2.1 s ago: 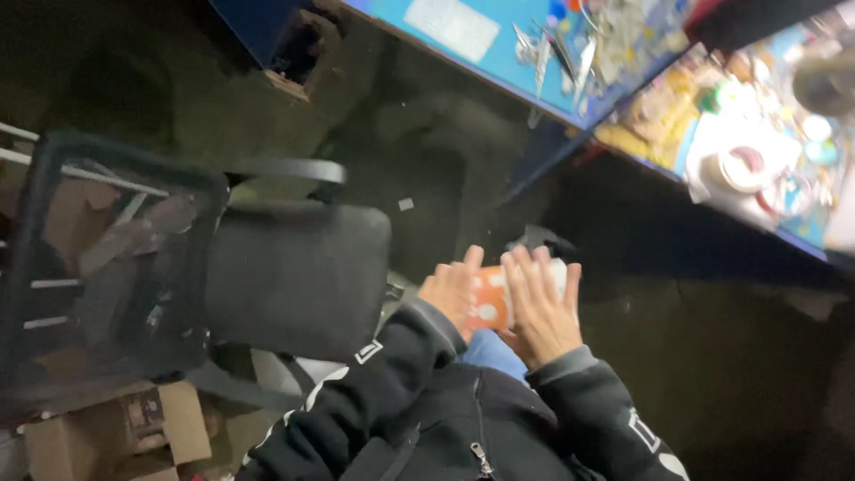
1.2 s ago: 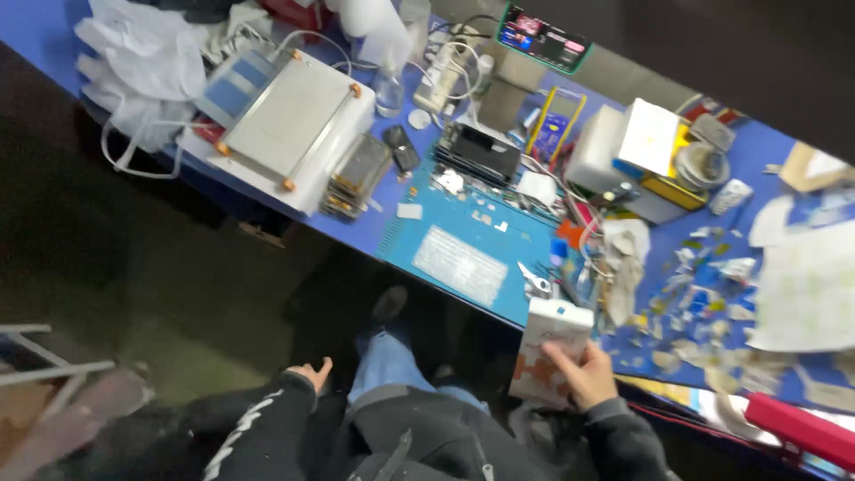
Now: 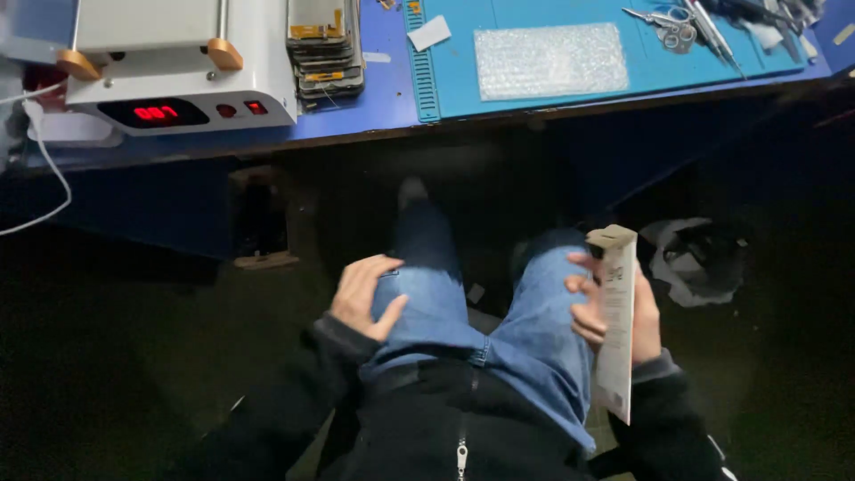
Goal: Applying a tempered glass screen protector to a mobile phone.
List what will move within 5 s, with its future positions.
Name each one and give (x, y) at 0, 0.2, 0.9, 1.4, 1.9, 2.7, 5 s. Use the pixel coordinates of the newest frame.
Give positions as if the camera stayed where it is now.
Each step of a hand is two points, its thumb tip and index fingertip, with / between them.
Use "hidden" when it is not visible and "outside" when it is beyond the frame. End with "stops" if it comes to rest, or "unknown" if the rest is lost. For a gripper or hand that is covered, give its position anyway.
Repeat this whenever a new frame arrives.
orange and white screen protector box: (616, 321) (559, 333) (521, 259) (500, 183) (517, 166) (490, 209) (443, 136)
left hand: (402, 298)/(393, 263) (515, 291)/(523, 231) (489, 218)/(528, 204) (453, 138)/(541, 163) (485, 131)/(532, 190) (466, 142)/(536, 197) (519, 168)/(510, 133)
right hand: (639, 262)/(573, 260) (558, 267)/(497, 279) (551, 282)/(493, 247) (510, 300)/(501, 264) (568, 174)/(565, 150) (531, 158)/(526, 144) unknown

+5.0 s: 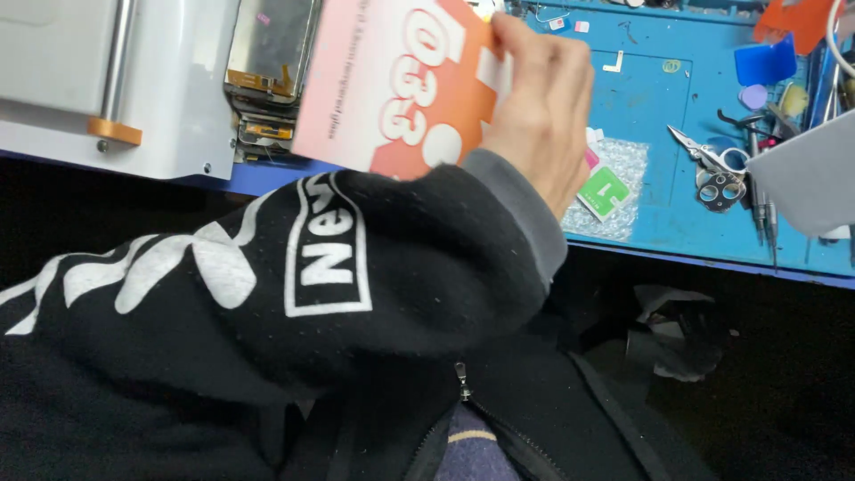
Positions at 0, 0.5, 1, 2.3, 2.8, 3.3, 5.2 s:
orange and white screen protector box: (401, 87) (545, 192) (549, 290) (553, 308) (624, 344) hidden hidden
pink and green wipe packets: (596, 182) (596, 182) (596, 182) (596, 182) (596, 182) (596, 182) (843, 101)
left hand: (535, 131)/(519, 68) (561, 349)/(584, 206) (476, 212)/(647, 243) (561, 385)/(595, 313) (605, 416)/(637, 357) (529, 302)/(555, 271) (543, 194)/(548, 139)

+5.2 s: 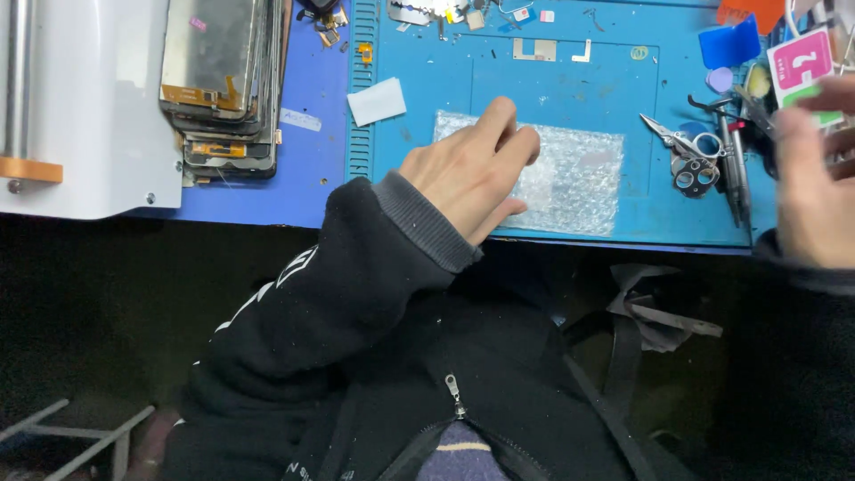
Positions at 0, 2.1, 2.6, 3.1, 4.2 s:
clear tempered glass screen protector: hidden (448, 311) (454, 305) (358, 283) (458, 318)
black smartphone: hidden hidden outside (626, 290) (651, 167)
left hand: (518, 207)/(518, 150) (466, 257)/(516, 238) (483, 256)/(533, 247) (379, 231)/(434, 212) (450, 247)/(527, 226)

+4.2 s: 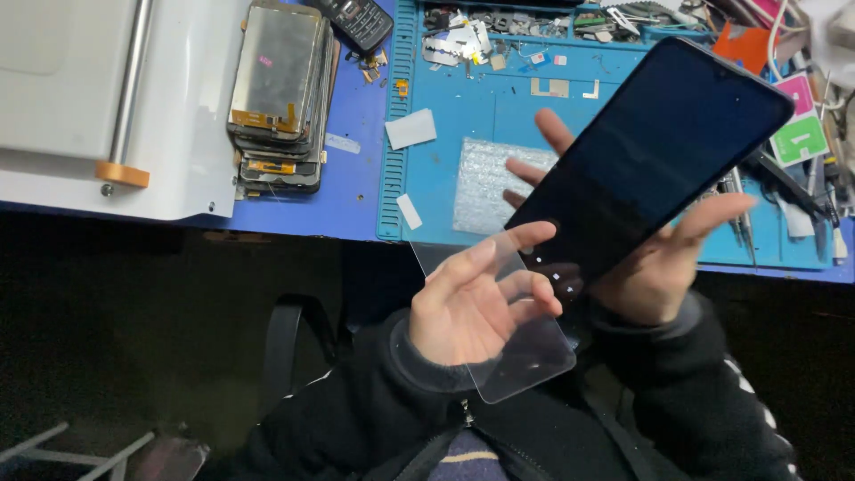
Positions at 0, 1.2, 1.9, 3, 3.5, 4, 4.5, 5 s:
clear tempered glass screen protector: (484, 307) (367, 277) (384, 261) (509, 206) hidden hidden hidden hidden
black smartphone: (644, 171) (555, 206) (533, 188) stops
small white cleaning wipe: (410, 128) (410, 128) (410, 128) (410, 128) (410, 128) (410, 128) (417, 135) (431, 150)
left hand: (478, 244)/(542, 232) (364, 238)/(408, 210) (390, 229)/(427, 200) (430, 201)/(399, 151) (386, 231)/(360, 184) (387, 217)/(356, 169) (411, 151)/(402, 126) (417, 147)/(408, 136)
right hand: (758, 213)/(592, 117) (542, 221)/(518, 154) (532, 231)/(528, 151) (587, 263)/(589, 163) outside (561, 1)/outside (644, 18)/(633, 17) (599, 171)/(596, 131)

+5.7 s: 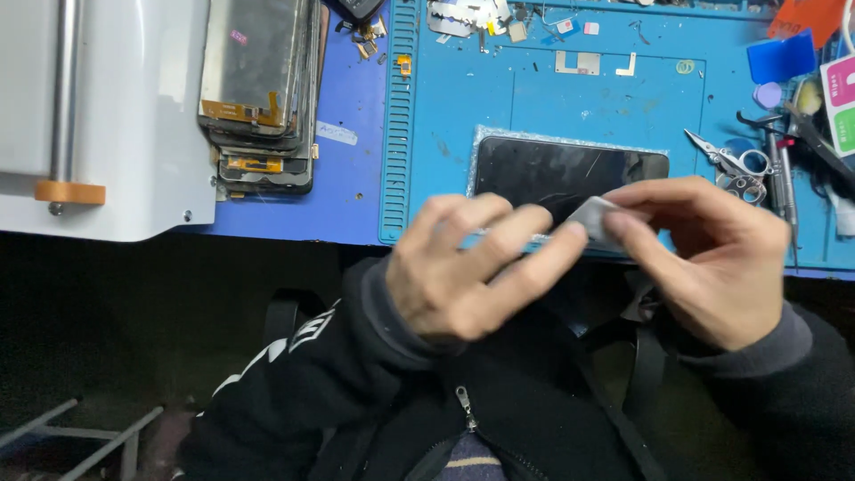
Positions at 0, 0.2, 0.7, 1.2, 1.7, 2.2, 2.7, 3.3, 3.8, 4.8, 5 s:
black smartphone: (570, 180) (570, 180) (552, 197) (554, 194) (554, 195) (558, 179) (567, 173) (570, 180) (564, 193) (576, 190) (581, 188)
small white cleaning wipe: (593, 219) (609, 189) (530, 186) (495, 215) (506, 198) (560, 205) (568, 203) (552, 203) (485, 185) (614, 143) (514, 165)
left hand: (544, 261)/(552, 222) (505, 251)/(470, 128) (489, 240)/(453, 111) (496, 241)/(433, 112) (495, 242)/(427, 102) (500, 238)/(472, 126) (500, 228)/(496, 145) (505, 243)/(463, 103) (494, 231)/(471, 114) (500, 238)/(463, 109) (496, 236)/(463, 104)
right hand: (625, 221)/(620, 182) (646, 207)/(618, 182) (548, 242)/(527, 186) (520, 260)/(496, 209) (519, 255)/(497, 205) (573, 259)/(559, 212) (579, 261)/(565, 212) (553, 275)/(545, 210) (511, 253)/(488, 194) (601, 199)/(611, 150) (537, 221)/(541, 162)

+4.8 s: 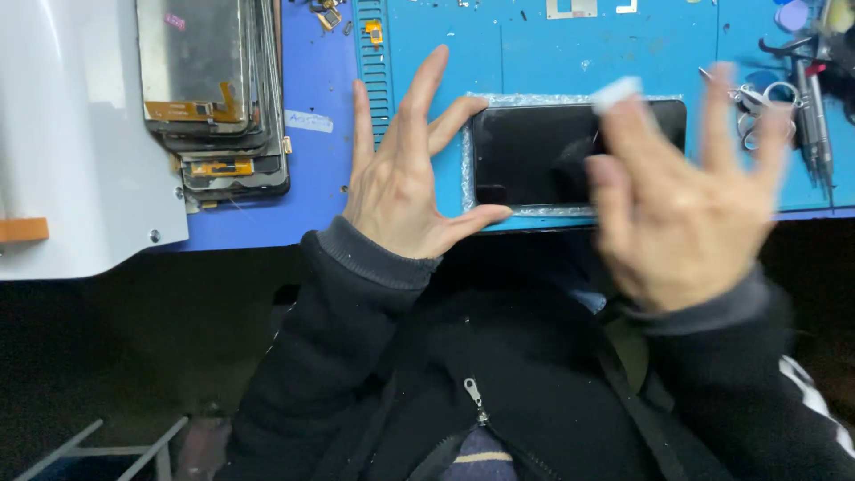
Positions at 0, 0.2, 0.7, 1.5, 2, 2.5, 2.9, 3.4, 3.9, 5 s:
black smartphone: (578, 154) (583, 151) (584, 158) (580, 152) (587, 139) (585, 139) (589, 135) (586, 142) (583, 143) (571, 144)
small white cleaning wipe: (617, 96) (506, 133) (591, 160) (593, 178) (673, 119) (607, 171) (682, 86) (663, 131) (488, 112) (475, 132)
left hand: (501, 215)/(445, 76) (497, 213)/(444, 70) (504, 220)/(457, 85) (494, 213)/(449, 70) (501, 206)/(463, 65) (500, 200)/(469, 68) (501, 202)/(466, 68) (500, 203)/(458, 64) (498, 201)/(454, 58) (494, 199)/(446, 60)
right hand: (607, 161)/(616, 105) (537, 192)/(536, 127) (568, 225)/(571, 158) (599, 251)/(604, 187) (633, 224)/(647, 156) (633, 221)/(647, 141) (657, 194)/(680, 120) (636, 207)/(657, 137) (525, 172)/(534, 105) (486, 213)/(474, 147)

